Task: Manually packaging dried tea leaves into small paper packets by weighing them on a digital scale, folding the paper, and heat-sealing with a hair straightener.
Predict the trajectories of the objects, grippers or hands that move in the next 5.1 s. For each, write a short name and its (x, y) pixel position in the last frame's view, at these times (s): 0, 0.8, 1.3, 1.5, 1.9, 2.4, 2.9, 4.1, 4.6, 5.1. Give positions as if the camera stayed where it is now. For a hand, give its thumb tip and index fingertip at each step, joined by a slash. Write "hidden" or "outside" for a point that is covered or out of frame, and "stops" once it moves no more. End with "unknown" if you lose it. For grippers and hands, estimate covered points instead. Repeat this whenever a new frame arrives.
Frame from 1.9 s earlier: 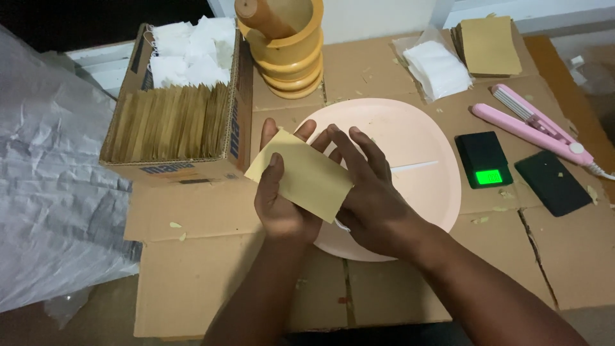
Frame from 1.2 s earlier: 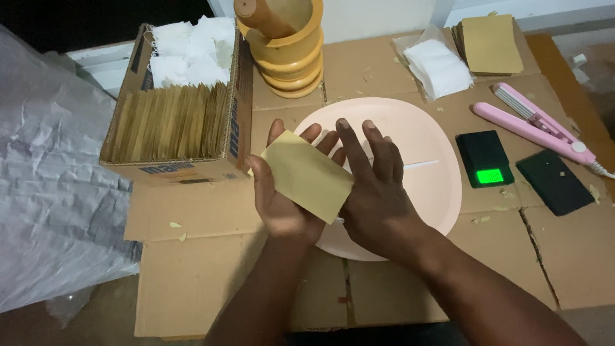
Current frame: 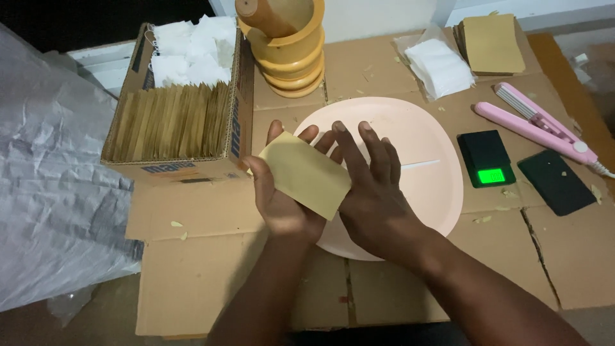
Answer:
brown paper packet: (304, 176) (303, 175) (304, 176) (305, 176) (303, 176) (302, 175) (287, 168) (303, 174) (303, 174) (289, 168)
left hand: (248, 160)/(279, 126) (243, 159)/(276, 126) (248, 161)/(281, 127) (250, 160)/(281, 127) (245, 160)/(280, 126) (244, 160)/(278, 125) (224, 158)/(259, 126) (243, 158)/(277, 129) (239, 159)/(275, 128) (225, 160)/(260, 126)
right hand: (355, 190)/(321, 166) (350, 189)/(333, 179) (348, 198)/(316, 159) (351, 191)/(317, 157) (351, 196)/(313, 160) (342, 190)/(322, 161) (331, 196)/(325, 190) (344, 175)/(357, 176) (330, 192)/(335, 155) (345, 191)/(326, 184)

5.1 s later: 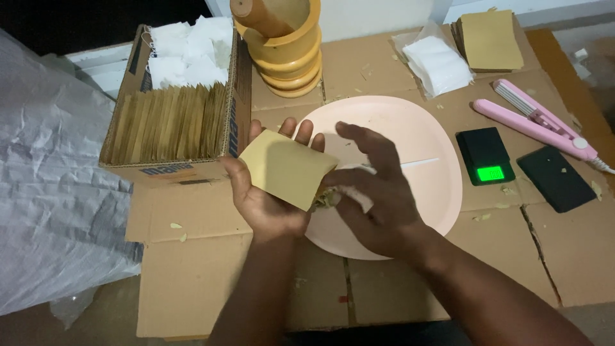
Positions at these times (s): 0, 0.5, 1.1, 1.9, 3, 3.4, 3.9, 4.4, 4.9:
brown paper packet: (287, 168) (304, 165) (317, 151) (356, 160) (344, 165) stops
pink hair straightener: (536, 124) (536, 124) (536, 124) (536, 124) (536, 124) (536, 124) (536, 124) (540, 118) (543, 105)
left hand: (223, 160)/(257, 126) (268, 148)/(272, 115) (294, 147)/(273, 123) (324, 160)/(298, 123) (322, 155)/(324, 154) (320, 152)/(322, 158) (316, 155)/(319, 155) (331, 156)/(331, 156) (326, 157)/(326, 159)
right hand: (343, 191)/(324, 183) (334, 184)/(338, 185) (367, 162)/(355, 158) (392, 134)/(394, 118) (370, 148)/(381, 119) (369, 148)/(383, 118) (439, 115)/(446, 98) (535, 135)/(558, 142) (537, 125)/(554, 115)

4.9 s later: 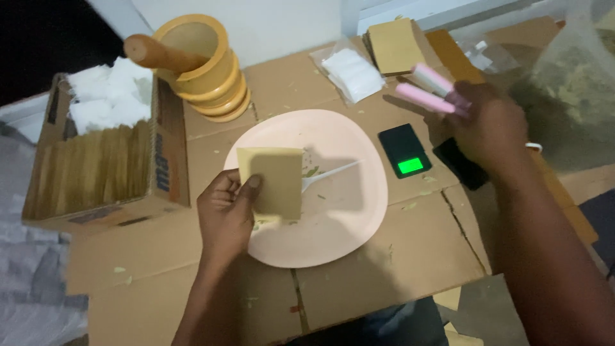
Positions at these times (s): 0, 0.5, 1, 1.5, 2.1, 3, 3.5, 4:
pink hair straightener: (444, 99) (310, 136) (270, 164) (273, 165) stops
left hand: (257, 177)/(259, 178) (245, 175)/(246, 174) (244, 175)/(249, 168) (250, 177)/(255, 169) (252, 178)/(255, 172) (253, 179)/(257, 173) (252, 178)/(255, 170) (247, 177)/(251, 169)
right hand: (445, 117)/(456, 106) (329, 159)/(316, 110) (291, 178)/(281, 143) (295, 177)/(284, 149) stops

